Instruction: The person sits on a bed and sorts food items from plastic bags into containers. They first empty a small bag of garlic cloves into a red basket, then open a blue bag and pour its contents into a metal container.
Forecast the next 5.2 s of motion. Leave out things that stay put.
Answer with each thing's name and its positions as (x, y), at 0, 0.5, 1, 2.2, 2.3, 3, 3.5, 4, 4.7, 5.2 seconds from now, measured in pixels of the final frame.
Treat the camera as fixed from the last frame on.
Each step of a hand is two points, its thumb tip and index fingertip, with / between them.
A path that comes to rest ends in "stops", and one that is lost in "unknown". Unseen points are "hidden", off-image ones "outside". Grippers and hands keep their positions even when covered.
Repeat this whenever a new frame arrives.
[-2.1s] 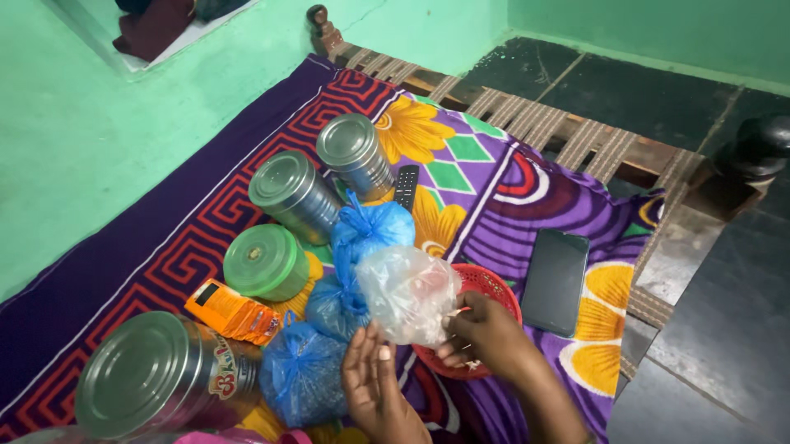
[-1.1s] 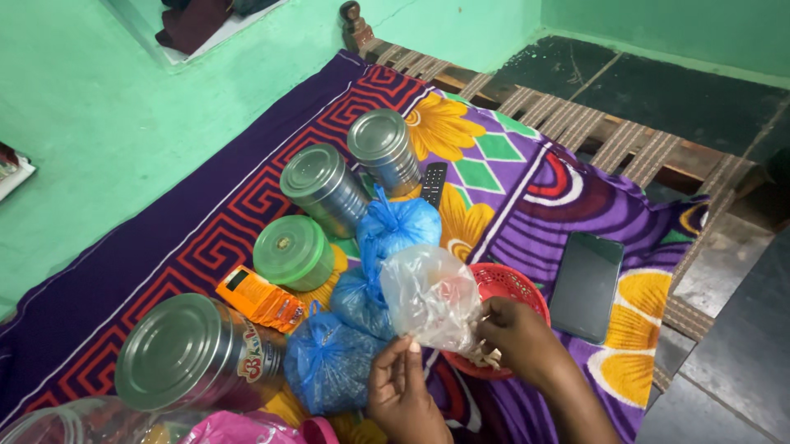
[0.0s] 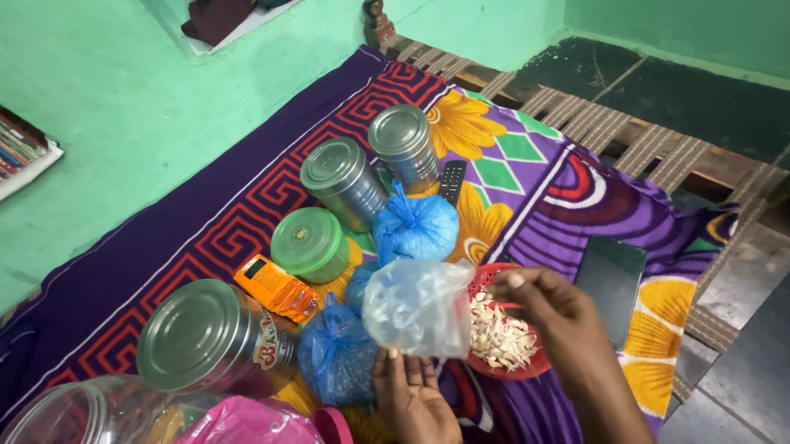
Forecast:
clear plastic bag: (417, 308) (411, 308) (440, 295) (533, 230) stops
red plastic basket: (509, 322) (509, 322) (509, 322) (503, 326) (498, 327) (450, 323) (445, 327) (470, 287) (565, 228) (553, 211)
garlic cloves: (500, 333) (500, 333) (500, 333) (491, 337) (487, 340) (446, 329) (451, 332) (467, 295) (551, 239) (546, 224)
left hand: (392, 360)/(386, 348) (388, 364)/(389, 352) (407, 359)/(405, 343) (426, 348)/(419, 334) (439, 344)/(428, 332) (425, 343)/(412, 324) (403, 349)/(405, 329) (410, 343)/(406, 315) (412, 340)/(417, 321) (417, 343)/(420, 327)
right hand: (517, 283)/(501, 283) (492, 305)/(498, 279) (492, 292)/(490, 260) (544, 302)/(551, 278) (543, 300)/(549, 288) (502, 306)/(501, 290) (492, 307)/(495, 289) (532, 290)/(531, 272) (583, 274)/(607, 269) (585, 253)/(615, 248)

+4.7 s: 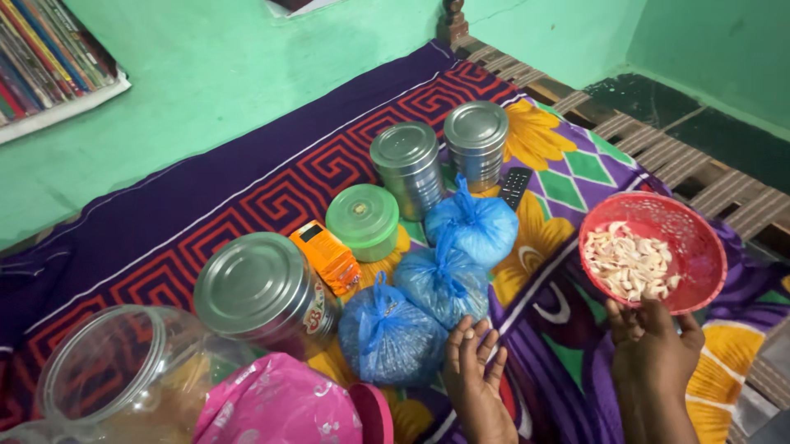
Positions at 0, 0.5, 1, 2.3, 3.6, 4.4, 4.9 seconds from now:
red plastic basket: (652, 253) (645, 233) (649, 222) (608, 228) stops
garlic cloves: (630, 261) (630, 245) (634, 232) (607, 235) stops
pink plastic lid: (372, 413) (372, 413) (372, 413) outside outside (466, 429) (466, 429)
left hand: (467, 335)/(469, 318) (466, 340)/(467, 326) (449, 345)/(448, 333) (406, 366)/(368, 366) (483, 371)/(456, 354) (402, 367)/(356, 346) (319, 292)/(254, 260)
right hand: (649, 305)/(674, 305) (658, 284)/(689, 286) (643, 257)/(645, 254) (428, 386)/(416, 374) (536, 332)/(522, 319) (493, 336)/(480, 327) (503, 337)/(492, 324)

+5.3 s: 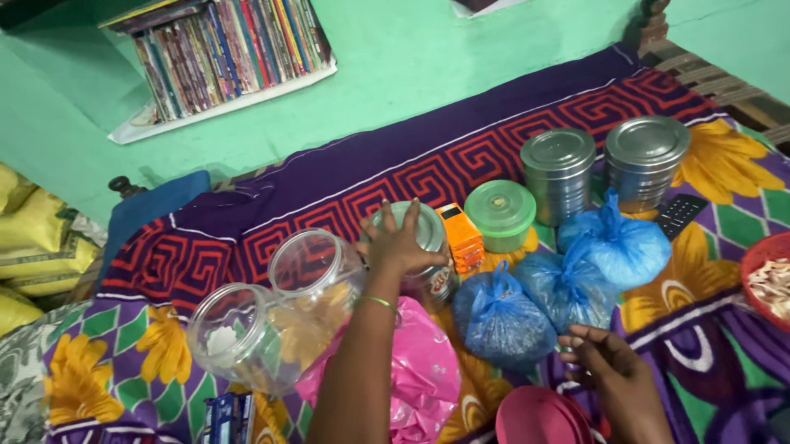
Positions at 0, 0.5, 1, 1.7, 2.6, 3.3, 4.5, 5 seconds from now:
large steel container: (416, 264) (405, 251) (631, 324) (727, 379) (726, 388) (695, 358) (711, 388) (752, 377)
round steel lid: (405, 234) (393, 208) (646, 274) (741, 341) (754, 343) (586, 364) (552, 411) (500, 366)
left hand: (446, 265)/(416, 198) (438, 244)/(404, 165) (684, 361)/(654, 221) outside outside (588, 371)/(577, 323) (524, 382)/(508, 355) (477, 380)/(469, 355)
right hand: (582, 344)/(574, 333) (598, 340)/(589, 326) (694, 349)/(688, 329) outside outside outside outside outside

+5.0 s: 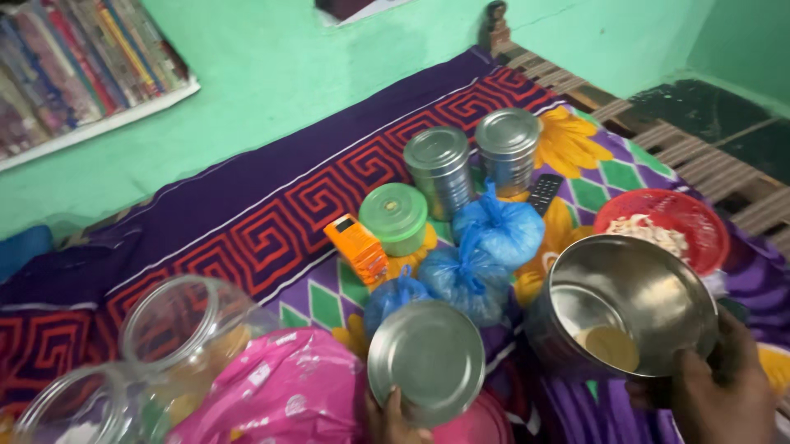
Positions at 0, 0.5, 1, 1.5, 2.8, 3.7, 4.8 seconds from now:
large steel container: (621, 311) (569, 309) (599, 310) stops
round steel lid: (426, 363) (423, 363) (441, 357) (400, 340) (331, 313) (319, 313) (319, 313)
blue bag of seeds: (464, 284) (464, 284) (464, 284) (464, 284) (464, 284) (443, 275) (432, 300)
left hand: (403, 387)/(392, 363) (379, 408)/(368, 391) (414, 378)/(403, 368) (417, 375)/(391, 367) (377, 382)/(369, 370) (393, 377)/(395, 360) (413, 354)/(407, 347)
right hand: (683, 348)/(705, 313) (534, 366)/(543, 328) (465, 371)/(471, 337) (428, 392)/(413, 345) (339, 341)/(355, 325) (453, 277)/(474, 239) (468, 232)/(468, 271)

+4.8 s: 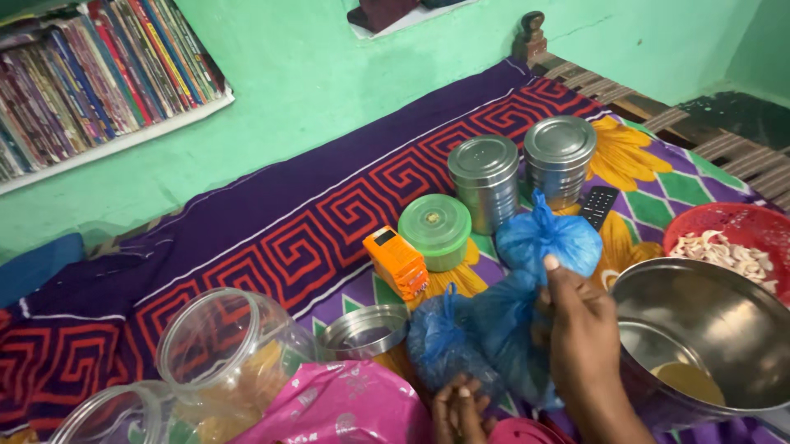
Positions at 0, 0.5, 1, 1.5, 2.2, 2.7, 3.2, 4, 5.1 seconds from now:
large steel container: (697, 343) (697, 343) (697, 343) (690, 362) (634, 315) stops
pink plastic lid: (525, 433) (517, 440) outside outside outside outside outside outside outside
blue bag of seeds: (518, 333) (523, 401) (592, 429) outside outside outside outside outside outside
left hand: (466, 390)/(459, 381) (518, 373)/(512, 366) (572, 419)/(549, 402) (478, 416)/(462, 398) (503, 439)/(502, 420) outside/(567, 431) (483, 434)/(487, 404) outside/(621, 421) (574, 435)/(569, 425)
right hand: (555, 262)/(555, 304) (559, 365)/(555, 399) (629, 409)/(628, 395) outside/(728, 390) (679, 406)/(751, 354) (646, 439)/(659, 440) (676, 419)/(676, 401) outside outside/(672, 440)

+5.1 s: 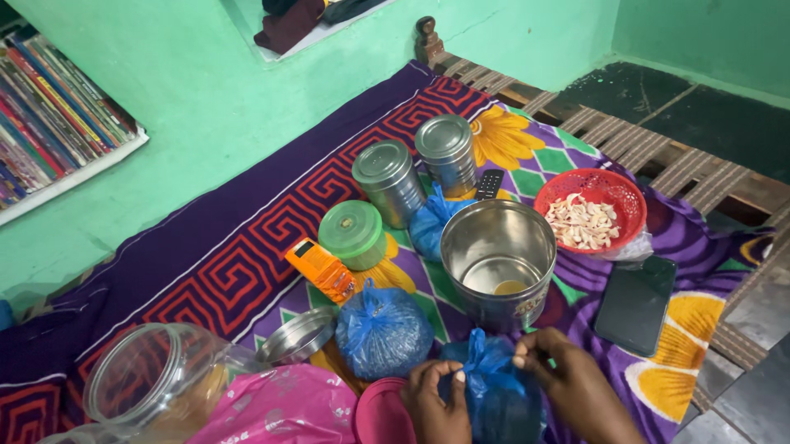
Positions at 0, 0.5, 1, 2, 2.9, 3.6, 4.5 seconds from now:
left hand: (460, 374)/(455, 367) (472, 374)/(465, 356) (488, 384)/(479, 362) (441, 364)/(439, 349) (426, 368)/(421, 359) (431, 373)/(437, 369) (442, 369)/(443, 334)
right hand: (518, 362)/(523, 358) (518, 359)/(519, 346) (513, 374)/(498, 363) (508, 364)/(498, 351) (519, 366)/(526, 353) (555, 364)/(555, 344) (538, 354)/(518, 323)

